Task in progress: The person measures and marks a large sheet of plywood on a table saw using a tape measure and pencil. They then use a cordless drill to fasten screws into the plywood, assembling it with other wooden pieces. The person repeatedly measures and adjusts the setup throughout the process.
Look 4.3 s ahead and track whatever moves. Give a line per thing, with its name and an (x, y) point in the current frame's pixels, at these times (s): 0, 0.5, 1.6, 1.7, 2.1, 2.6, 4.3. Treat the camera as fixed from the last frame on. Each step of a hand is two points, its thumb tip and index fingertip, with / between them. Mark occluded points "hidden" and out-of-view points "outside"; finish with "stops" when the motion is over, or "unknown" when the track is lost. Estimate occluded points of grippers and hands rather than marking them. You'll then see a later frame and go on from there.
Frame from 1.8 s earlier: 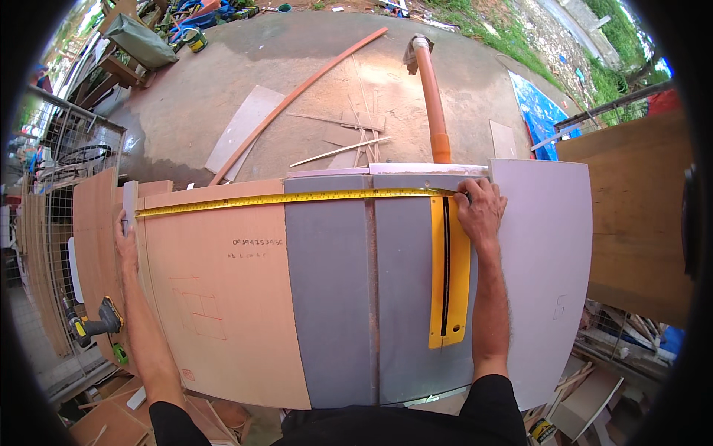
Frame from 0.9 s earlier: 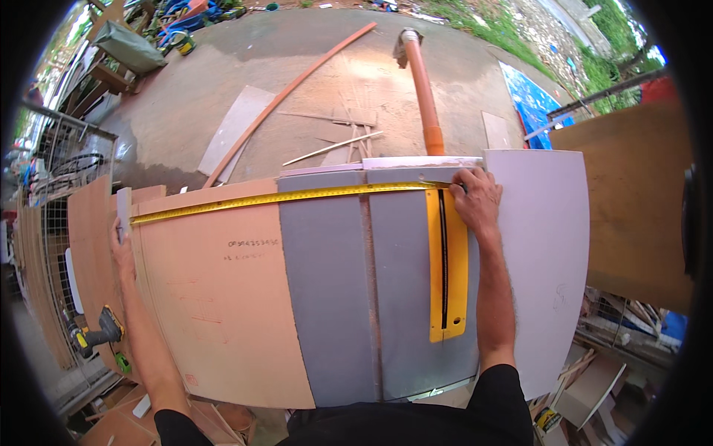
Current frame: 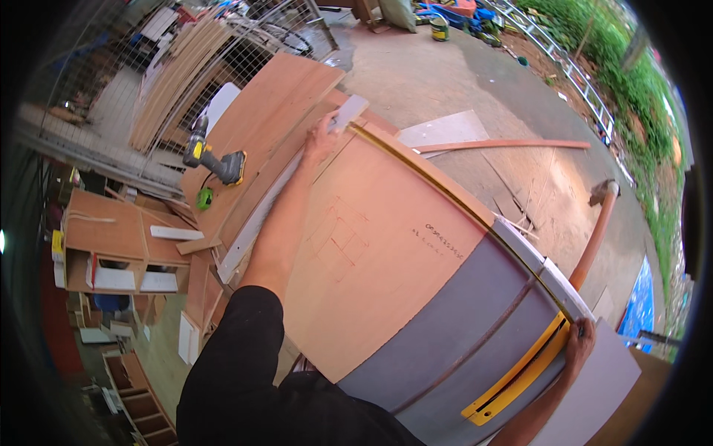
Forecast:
tape measure with yellow blade: (576, 324) (536, 431) (401, 413) (402, 399) (404, 378) (357, 352) (358, 355)
black and yellow cordless drill: (213, 159) (213, 159) (213, 159) (213, 159) (213, 159) (213, 159) (330, 100)
long white-faced wooden strip: (271, 201) (282, 201) (317, 204) (320, 201) (328, 200) (327, 197) (368, 124)
left hand: (336, 131)/(334, 112) (347, 131)/(340, 113) (364, 134)/(357, 110) (365, 134)/(358, 110) (369, 134)/(361, 111) (368, 137)/(353, 110) (369, 145)/(359, 119)
right hand: (576, 326)/(580, 326) (535, 417)/(536, 416) (429, 382)/(443, 389) (432, 364)/(447, 372) (428, 342)/(456, 354) (373, 323)/(408, 328) (336, 117)/(344, 111)

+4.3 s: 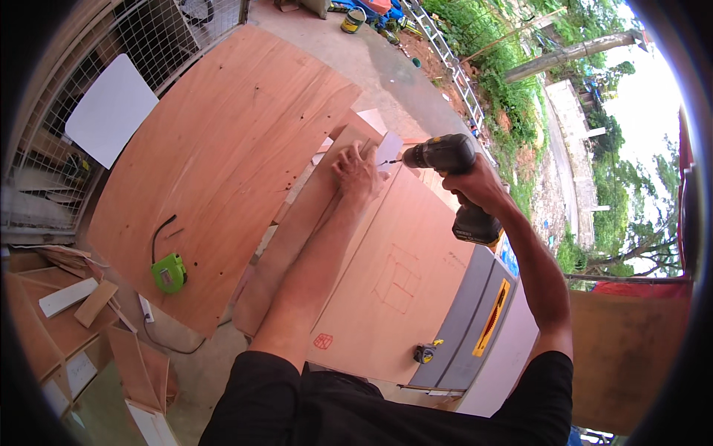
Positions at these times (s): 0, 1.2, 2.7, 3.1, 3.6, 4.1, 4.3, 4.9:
black and yellow cordless drill: (457, 173) (457, 151) (454, 150) (453, 153) (455, 155) (451, 155) (448, 154) (443, 153)
long white-faced wooden strip: (385, 154) (388, 150) (356, 232) stops
left hand: (384, 176)/(371, 146) (387, 174)/(374, 145) (416, 149)/(398, 146) (401, 143)/(400, 146) stops
right hand: (447, 184)/(450, 178) (445, 163)/(446, 158) (448, 168)/(439, 153) (446, 171)/(446, 165) (449, 175)/(447, 168) (448, 171)/(445, 152) (445, 170)/(440, 150) (441, 171)/(436, 152)

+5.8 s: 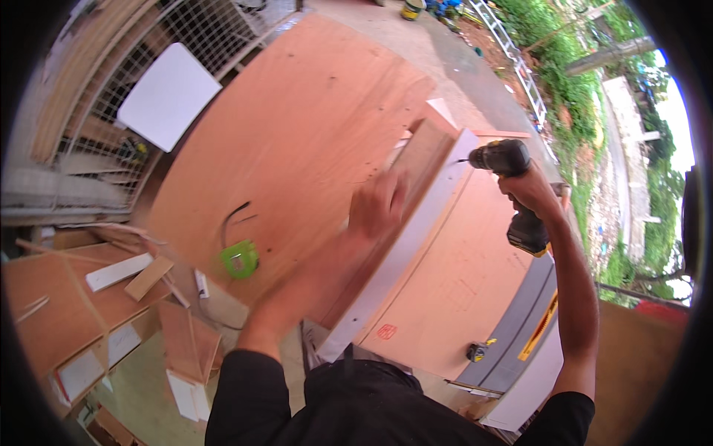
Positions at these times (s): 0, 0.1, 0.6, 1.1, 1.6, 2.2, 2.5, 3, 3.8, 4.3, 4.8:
tape measure with yellow blade: (476, 351) (476, 351) (476, 351) (476, 351) (480, 351) (455, 391) (445, 397) (492, 417) (516, 406) (516, 403) (505, 395)
black and yellow cordless drill: (511, 171) (506, 168) (296, 154) (271, 168) (276, 175) stops
left hand: (402, 183)/(401, 173) (360, 241)/(360, 230) (259, 303)/(256, 290) (274, 317)/(272, 308) (408, 363)/(406, 351) (437, 367)/(430, 366) (429, 377)/(422, 375) (413, 379)/(412, 375) (318, 300)/(319, 298) (315, 296)/(316, 292) (317, 296)/(324, 289)
right hand: (502, 183)/(503, 177) (494, 184)/(498, 178) (281, 169)/(297, 139) (285, 204)/(298, 168) (451, 342)/(471, 332) (441, 386)/(438, 374) (425, 397)/(429, 383) (476, 409)/(477, 399) (502, 391)/(504, 390) (505, 389)/(506, 389) (496, 384)/(498, 384)

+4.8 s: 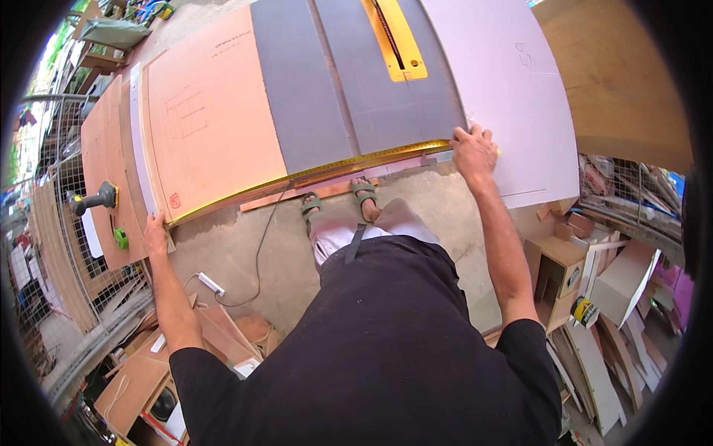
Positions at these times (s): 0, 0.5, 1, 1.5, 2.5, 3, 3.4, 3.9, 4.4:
right hand: (454, 143)/(458, 140) (443, 143)/(448, 138) (446, 142)/(452, 139) (447, 143)/(453, 140) (442, 144)/(447, 138) (436, 147)/(447, 142) stops

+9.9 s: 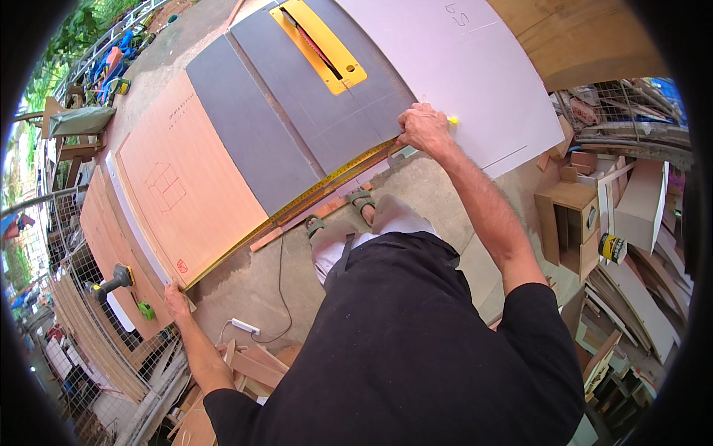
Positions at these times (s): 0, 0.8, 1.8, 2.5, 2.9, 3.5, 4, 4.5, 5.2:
tape measure with yellow blade: (404, 133) (405, 137) (404, 133) (411, 135) (409, 122) outside outside (313, 10) (313, 17)
long white-faced wooden strip: (130, 223) (130, 227) (130, 224) (138, 227) (137, 220) (140, 242) stops
left hand: (177, 290)/(179, 288) (176, 292)/(179, 290) (177, 292)/(179, 289) (181, 288)/(182, 286) (179, 284)/(180, 283) (124, 188)/(128, 194) (116, 180)/(117, 180) (113, 180)/(115, 181) (112, 184)/(113, 184)
right hand: (399, 145)/(406, 131) (399, 147)/(405, 132) (398, 145)/(404, 130) (403, 146)/(408, 133) (411, 136)/(419, 123) (341, 8)/(351, 2) (302, 0)/outside (300, 6)/(305, 3) (301, 8)/(307, 3)

